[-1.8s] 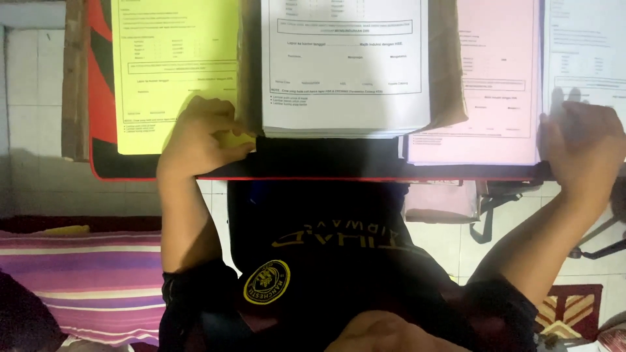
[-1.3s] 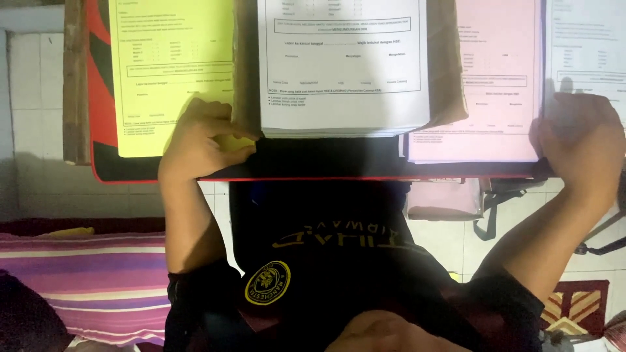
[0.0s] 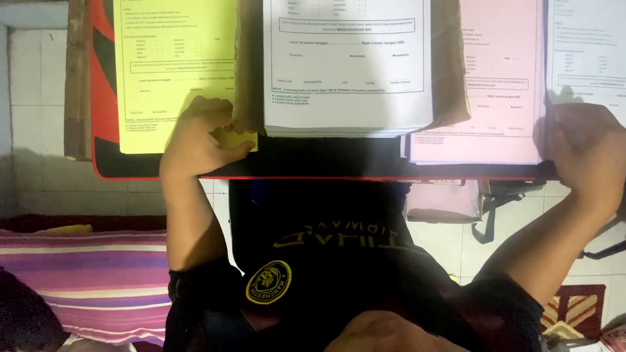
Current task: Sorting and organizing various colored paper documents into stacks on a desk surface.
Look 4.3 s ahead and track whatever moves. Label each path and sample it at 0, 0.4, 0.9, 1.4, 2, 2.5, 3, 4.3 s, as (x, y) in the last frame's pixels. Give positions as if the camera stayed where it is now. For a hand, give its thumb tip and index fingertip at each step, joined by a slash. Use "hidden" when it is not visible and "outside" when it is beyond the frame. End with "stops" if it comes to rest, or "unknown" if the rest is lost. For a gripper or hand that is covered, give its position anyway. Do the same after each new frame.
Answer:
left hand: (252, 144)/(228, 139) (246, 140)/(233, 138) (246, 140)/(238, 136) (251, 138)/(233, 136) (243, 137)/(220, 136) (242, 136)/(222, 135) (242, 135)/(214, 133) (239, 129)/(218, 134)
right hand: (555, 110)/(544, 133) (559, 107)/(549, 144) (553, 100)/(547, 144) (563, 110)/(545, 131) (545, 122)/(547, 116) (554, 140)/(551, 125) (560, 158)/(556, 123) (567, 141)/(568, 126)

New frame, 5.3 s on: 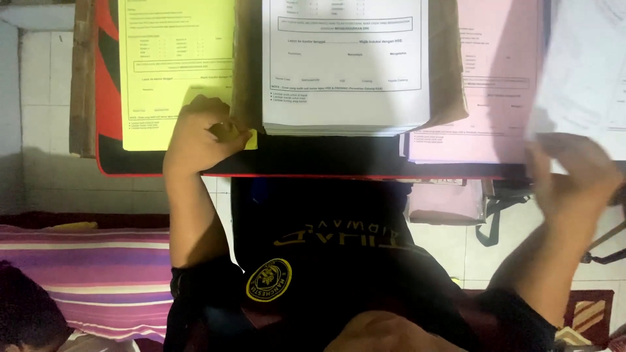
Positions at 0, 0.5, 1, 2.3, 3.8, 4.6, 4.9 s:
white printed form: (585, 64) (506, 80) (504, 76) (504, 74) (503, 76) (505, 85) (505, 88)
yellow printed form: (180, 59) (180, 59) (180, 59) (180, 59) (181, 67) (184, 81) (184, 81)
left hand: (248, 129)/(215, 138) (249, 130)/(218, 140) (249, 132)/(244, 138) (247, 137)/(243, 135) (241, 136)/(238, 137) (361, 193)/(390, 164) (380, 171)/(408, 148)
right hand: (532, 139)/(537, 146) (445, 144)/(440, 142) (441, 157)/(422, 141) (441, 149)/(433, 153) (424, 151)/(438, 160) (428, 151)/(440, 160) (429, 148)/(439, 158)

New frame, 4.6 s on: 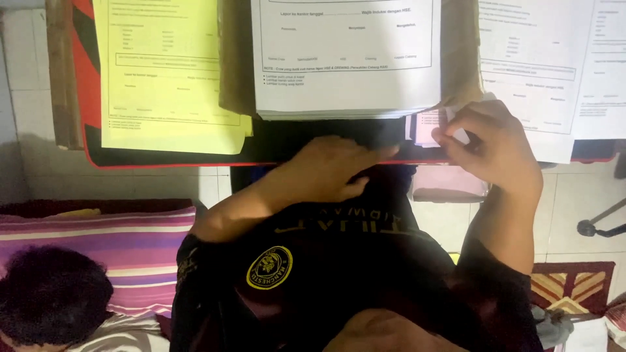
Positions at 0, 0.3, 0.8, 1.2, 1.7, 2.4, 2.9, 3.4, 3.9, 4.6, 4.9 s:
white printed form: (528, 59) (527, 63) (527, 70) stops
left hand: (364, 179)/(394, 149) (383, 155)/(414, 130) (385, 153)/(411, 133) (385, 153)/(410, 133) (386, 154)/(410, 133) (387, 153)/(410, 132) (388, 155)/(408, 133) (387, 156)/(410, 132) stops
right hand: (436, 133)/(449, 143) (437, 130)/(447, 141) (436, 129)/(448, 140) (436, 129)/(448, 140) (436, 128)/(448, 141) (437, 129)/(449, 141) (419, 147)/(451, 143) (420, 144)/(452, 143) (421, 144)/(451, 140) (419, 142)/(451, 142) (423, 137)/(452, 142)

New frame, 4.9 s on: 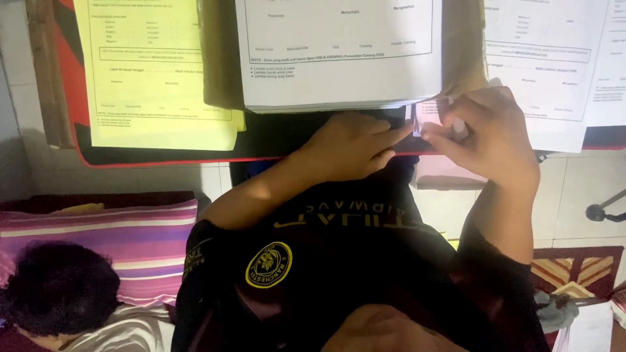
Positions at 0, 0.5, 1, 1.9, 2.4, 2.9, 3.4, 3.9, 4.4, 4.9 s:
left hand: (389, 153)/(411, 124) (390, 155)/(412, 124) (390, 155)/(419, 122) (392, 156)/(419, 119) (392, 155)/(419, 118) (393, 156)/(418, 117) (393, 157)/(417, 121) (393, 158)/(415, 124) (391, 164)/(414, 143) (264, 160)/(254, 152)
right hand: (424, 128)/(455, 133) (427, 124)/(452, 136) (424, 126)/(450, 134) (428, 122)/(449, 137) (426, 125)/(447, 137) (423, 127)/(434, 130) (421, 129)/(429, 131) (422, 127)/(431, 132) (438, 119)/(450, 135) (435, 120)/(445, 131)

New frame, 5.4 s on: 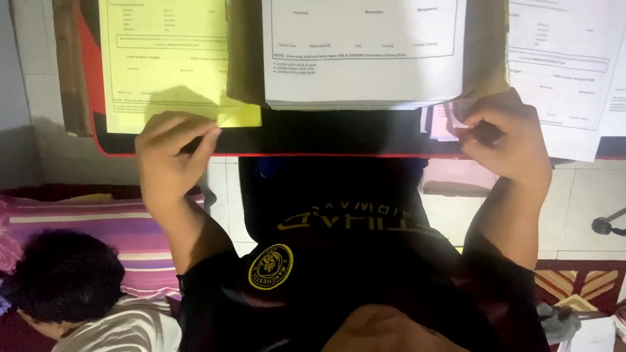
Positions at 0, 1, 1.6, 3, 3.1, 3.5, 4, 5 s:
white printed form: (558, 61) (560, 53) (555, 48) outside outside outside outside outside
pink printed form: (448, 120) (450, 121) (450, 119) (316, 64) (300, 58) (276, 62) (270, 82) hidden
yellow printed form: (170, 45) outside (311, 89) (240, 32) (240, 32) hidden hidden hidden
left hand: (215, 125)/(218, 127) (178, 64)/(167, 60) (418, 199)/(421, 191) (297, 149)/(247, 44) (284, 150)/(240, 50) (298, 147)/(270, 60) (296, 115)/(261, 66) (288, 118)/(247, 68)
right hand: (466, 127)/(473, 132) (462, 130)/(472, 139) (461, 139)/(467, 133) (334, 113)/(352, 102) (313, 123)/(320, 107) (433, 107)/(455, 63) (473, 98)/(499, 57) (468, 109)/(504, 67)

